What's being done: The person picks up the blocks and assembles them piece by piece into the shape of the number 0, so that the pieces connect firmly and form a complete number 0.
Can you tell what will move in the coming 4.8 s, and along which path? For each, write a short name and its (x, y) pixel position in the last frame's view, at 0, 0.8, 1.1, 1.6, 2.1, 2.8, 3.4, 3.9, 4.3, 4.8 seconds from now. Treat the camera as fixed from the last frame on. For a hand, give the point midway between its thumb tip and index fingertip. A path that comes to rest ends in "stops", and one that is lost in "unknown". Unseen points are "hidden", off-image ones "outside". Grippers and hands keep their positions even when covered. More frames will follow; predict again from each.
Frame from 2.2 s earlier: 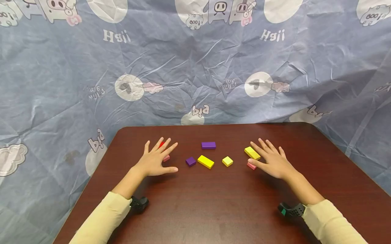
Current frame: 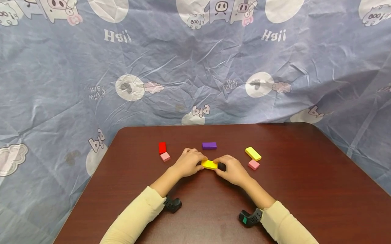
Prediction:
bright yellow long block: (210, 165) (211, 175) (211, 181) (211, 190) (211, 194) stops
left hand: (210, 164) (211, 176) (211, 183) (211, 191) (211, 195) (211, 196) unknown
right hand: (218, 167) (220, 177) (221, 182) (221, 190) (220, 195) (221, 193) (256, 165) (259, 165) (257, 166) (255, 167)

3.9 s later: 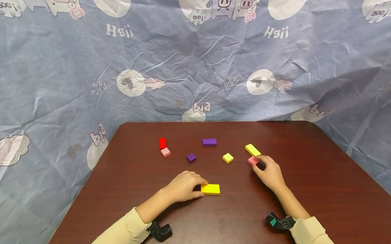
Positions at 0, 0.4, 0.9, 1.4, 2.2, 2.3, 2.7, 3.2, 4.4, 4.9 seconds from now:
small pink block: (253, 161) (252, 163) (250, 164) (243, 165) (228, 174) (227, 175) (224, 180) (224, 182) (224, 184) hidden
right hand: (259, 162) (257, 163) (255, 164) (249, 165) (233, 175) (232, 176) (229, 181) (228, 183) (223, 185) (220, 188)

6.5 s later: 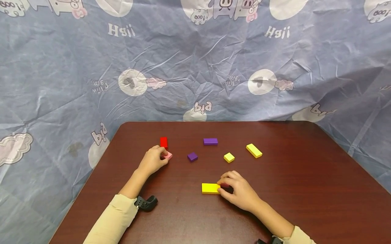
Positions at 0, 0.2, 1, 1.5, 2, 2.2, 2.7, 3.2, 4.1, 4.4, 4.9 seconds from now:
small pink block: (168, 155) (172, 157) (192, 172) (194, 179) (195, 180) (195, 181) (197, 182) (196, 182) hidden hidden hidden
left hand: (172, 158) (176, 160) (196, 174) (198, 180) (198, 183) (198, 184) (200, 184) (202, 184) (208, 191) stops

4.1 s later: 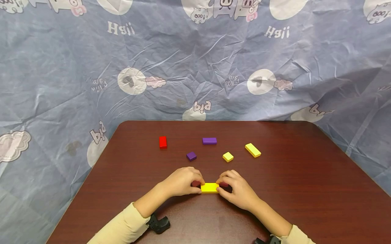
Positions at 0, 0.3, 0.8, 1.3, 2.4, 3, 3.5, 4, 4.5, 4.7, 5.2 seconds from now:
pale yellow long block: (253, 150) (253, 150) (253, 150) (253, 150) (253, 149) (252, 150) (251, 155) (239, 159) (225, 163) stops
right hand: (221, 188) (221, 188) (221, 188) (220, 187) (257, 150) (255, 151) (255, 155) (244, 159) (229, 164) stops

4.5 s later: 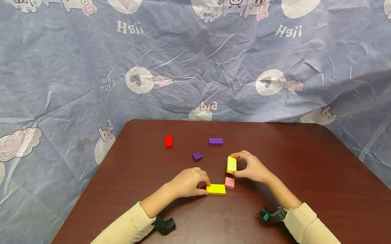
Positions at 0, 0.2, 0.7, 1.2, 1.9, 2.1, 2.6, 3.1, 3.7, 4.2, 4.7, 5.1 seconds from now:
left hand: (213, 191) (213, 191) (213, 191) (213, 191) (212, 190) (213, 190) (213, 191) (213, 190) (213, 191) (212, 190) (212, 190) (210, 183)
right hand: (236, 166) (232, 166) (234, 165) (233, 168) (232, 168) (232, 168) (233, 167) (234, 164) (232, 173) (232, 177) stops

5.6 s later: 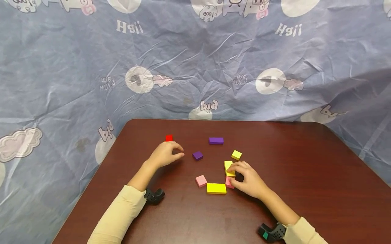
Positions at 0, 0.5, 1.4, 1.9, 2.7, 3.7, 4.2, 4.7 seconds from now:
red long block: (169, 139) (170, 140) (172, 146) (188, 162) (198, 166) stops
left hand: (188, 154) (173, 141) (178, 147) (193, 163) (204, 168) stops

